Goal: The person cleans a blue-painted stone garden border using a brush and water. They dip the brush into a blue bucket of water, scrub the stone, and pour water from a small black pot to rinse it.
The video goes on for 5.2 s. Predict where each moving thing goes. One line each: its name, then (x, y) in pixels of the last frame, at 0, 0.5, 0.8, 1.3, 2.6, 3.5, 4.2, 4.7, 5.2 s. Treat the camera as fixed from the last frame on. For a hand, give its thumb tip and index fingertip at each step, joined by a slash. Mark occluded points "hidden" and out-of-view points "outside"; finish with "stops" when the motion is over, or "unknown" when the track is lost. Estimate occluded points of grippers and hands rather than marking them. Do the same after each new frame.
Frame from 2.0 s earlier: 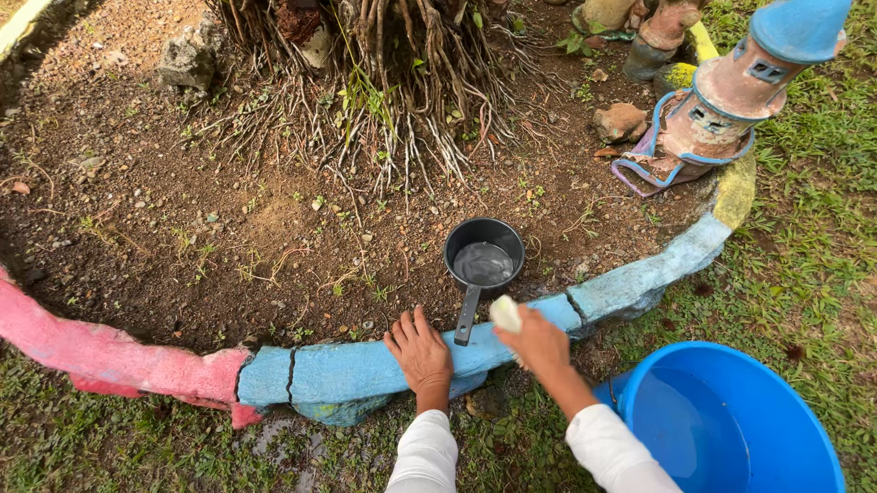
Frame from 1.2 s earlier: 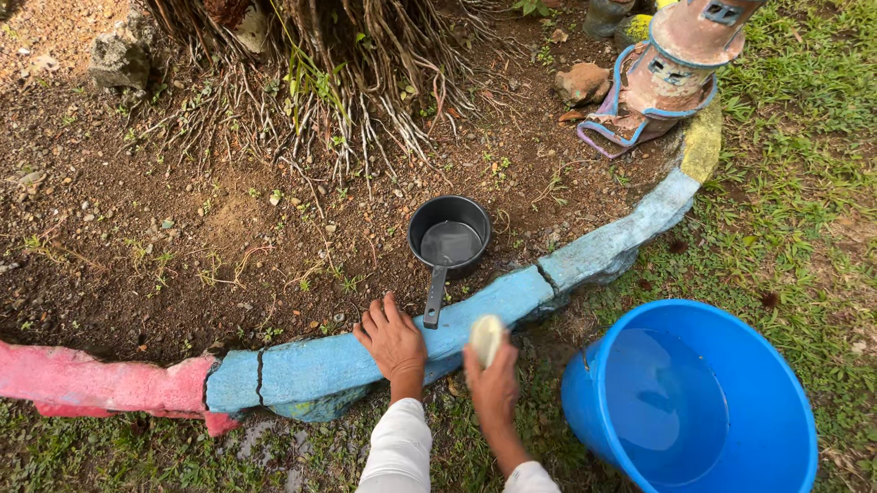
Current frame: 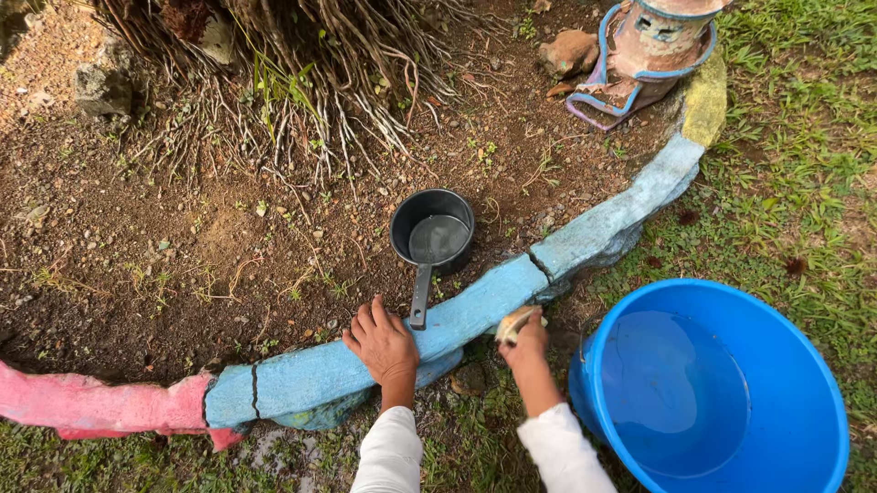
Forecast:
cream scrub brush: (517, 325) (523, 322) (511, 328) (523, 322) (556, 294) (512, 329) (535, 317) (519, 324) (519, 344)
right hand: (539, 311)/(533, 324) (544, 310)/(538, 324) (532, 319)/(527, 332) (542, 311)/(529, 319) (565, 284)/(584, 289) (527, 320)/(549, 318) (543, 313)/(555, 318) (541, 314)/(537, 328) (545, 319)/(519, 328)

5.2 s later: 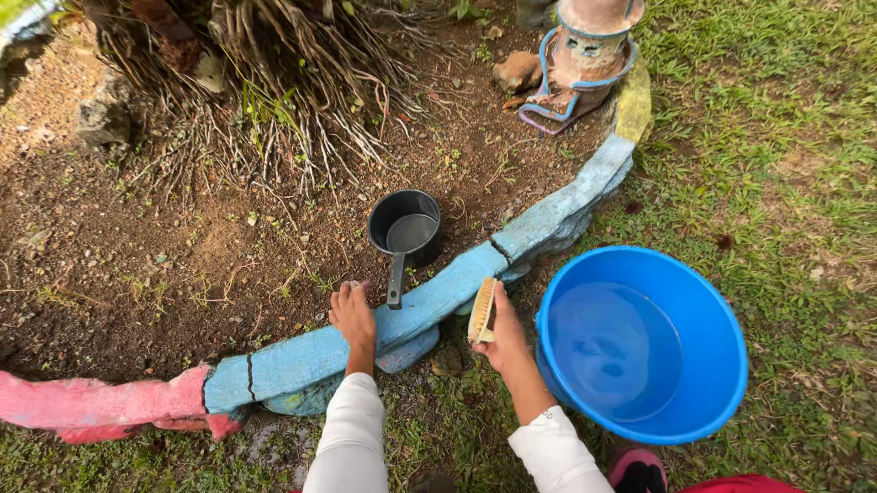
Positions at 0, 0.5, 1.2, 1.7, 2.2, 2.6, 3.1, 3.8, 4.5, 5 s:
cream scrub brush: (482, 311) (619, 261) (682, 308) (697, 305) (811, 296) (791, 291) (681, 285) (526, 239) (472, 243) (491, 227)
small black pot with handle: (406, 227) (406, 227) (406, 227) (406, 227) (406, 227) (406, 227) (384, 230) (437, 180) (505, 166) (492, 152)
blue plastic bucket: (641, 345) (641, 345) (610, 335) (624, 330) (727, 317) (738, 292) stops
left hand: (362, 290)/(368, 283) (523, 329)/(503, 305) (533, 302)/(514, 281) (548, 290)/(541, 273) (649, 292)/(627, 262) (576, 241)/(558, 209) (398, 251)/(381, 267) (407, 209)/(400, 199) (463, 195)/(450, 180) (464, 180)/(451, 178)
right hand: (502, 285)/(482, 298) (601, 247)/(630, 235) (662, 294)/(682, 275) (691, 283)/(680, 298) (809, 270)/(805, 283) (774, 272)/(811, 270) (676, 306)/(694, 273) (514, 258)/(535, 223) (471, 253)/(484, 224) (485, 244)/(499, 216)

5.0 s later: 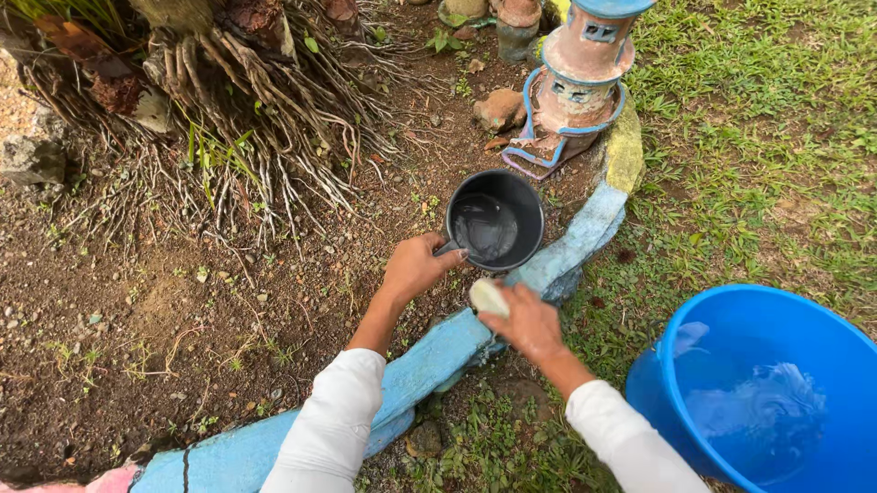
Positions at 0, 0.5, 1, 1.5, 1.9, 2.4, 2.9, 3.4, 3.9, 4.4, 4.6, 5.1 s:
cream scrub brush: (491, 300) (520, 269) (521, 300) (515, 314) (483, 341) (480, 327) (496, 296) (495, 335) (509, 346) (522, 331) (505, 346) (477, 375)
small black pot with handle: (495, 222) (456, 229) (465, 237) (459, 249) (454, 247) (454, 250) (451, 249) (448, 248) (449, 250) (448, 246) (449, 246) (460, 262)
left hand: (464, 256)/(448, 250) (440, 264)/(427, 273) (466, 285)/(454, 286) (454, 294)/(455, 303) (452, 294)/(455, 302) (450, 295)/(454, 301) (449, 296)/(453, 303) (447, 296)/(451, 303) (447, 293)/(450, 298) (445, 293)/(449, 300) (447, 294)/(450, 301) (455, 315)/(443, 314)
right hand: (483, 320)/(499, 286) (508, 281)/(532, 258) (508, 314)/(532, 282) (501, 330)/(526, 300) (471, 362)/(494, 323) (477, 337)/(500, 299) (487, 314)/(512, 283) (481, 347)/(513, 319) (514, 335)/(524, 346) (530, 322)/(541, 332) (513, 331)/(527, 340) (484, 365)/(502, 368)

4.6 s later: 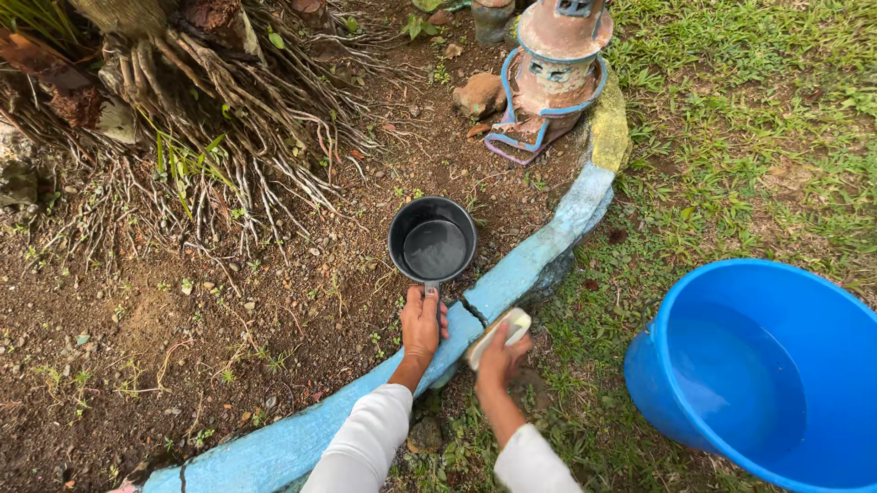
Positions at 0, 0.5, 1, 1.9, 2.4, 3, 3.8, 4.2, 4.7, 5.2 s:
cream scrub brush: (497, 338) (471, 370) (462, 372) (452, 393) (463, 363) (467, 369) (473, 361) (472, 369) (513, 342) (506, 339)
small black pot with handle: (432, 241) (444, 257) (420, 291) (421, 288) (422, 282) (422, 286) (423, 281) (420, 286) (421, 287) (436, 286)
left hand: (433, 290)/(437, 297) (442, 312)/(431, 311) (404, 353)/(392, 342) (414, 344)/(402, 333) (414, 343)/(403, 335) (413, 347)/(402, 338) (413, 344)/(404, 336) (413, 344)/(403, 339) (412, 344)/(404, 339) (426, 347)/(411, 330)
right hand: (505, 323)/(520, 330) (477, 359)/(497, 361) (467, 368)/(487, 364) (460, 377)/(476, 367) (482, 352)/(467, 360) (487, 356)/(472, 361) (493, 352)/(489, 362) (490, 358)/(494, 364) (508, 339)/(531, 340) (502, 338)/(522, 341)

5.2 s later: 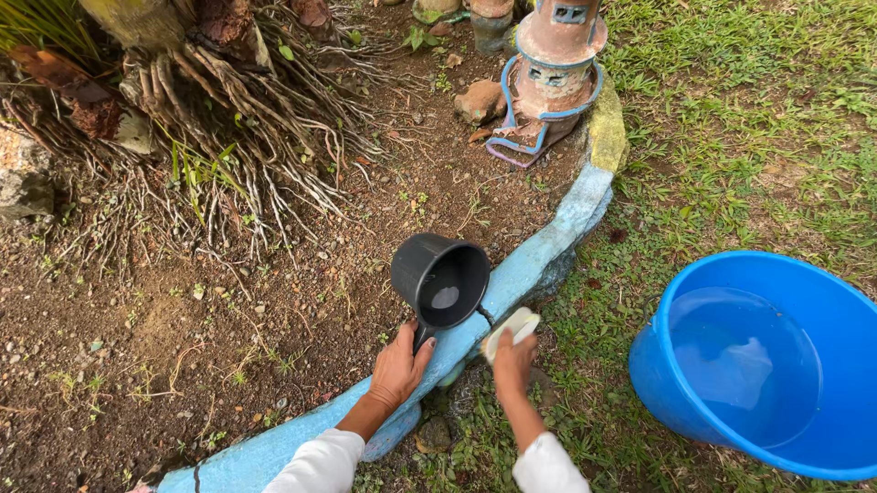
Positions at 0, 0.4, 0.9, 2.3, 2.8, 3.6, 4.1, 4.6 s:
cream scrub brush: (510, 333) (522, 310) (506, 324) (531, 305) (538, 298) (512, 326) (503, 329) (502, 335)
small black pot with handle: (441, 279) (478, 261) (457, 256) (427, 256) stops
left hand: (432, 339)/(417, 323) (462, 329)/(448, 313) (460, 318)/(444, 300) (456, 330)/(428, 310) stops
right hand: (506, 331)/(526, 335) (514, 311)/(536, 317) (511, 316)/(515, 321) (539, 299)/(538, 307) (545, 293)/(546, 304) (509, 320)/(528, 326) (499, 323)/(519, 331) (497, 328)/(516, 334)

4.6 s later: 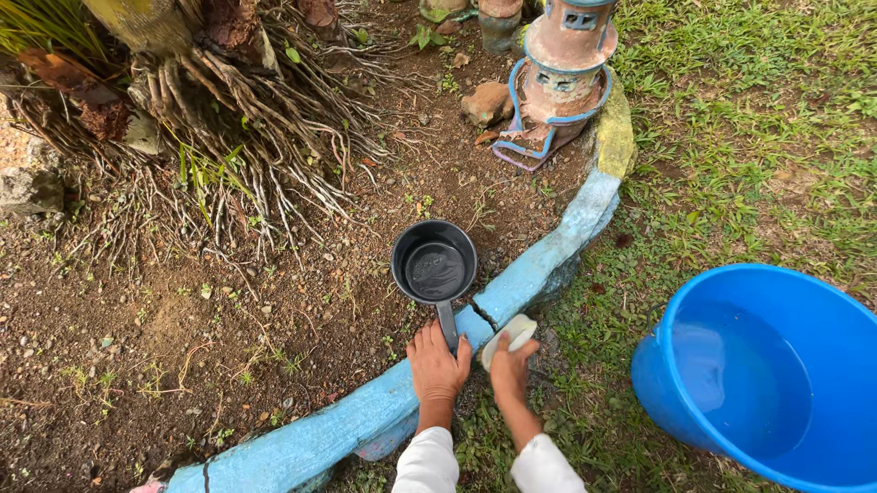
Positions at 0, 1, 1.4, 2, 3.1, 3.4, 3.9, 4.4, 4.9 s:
cream scrub brush: (508, 341) (502, 353) (517, 342) (493, 362) (518, 328) (531, 321) (534, 314) (542, 317) (552, 308)
right hand: (504, 334)/(523, 340) (498, 346)/(519, 348) (514, 334)/(533, 340) (494, 352)/(511, 353) (521, 324)/(532, 321) (536, 317)/(535, 326) (535, 312)/(542, 320) (540, 312)/(553, 317) (549, 302)/(567, 310)

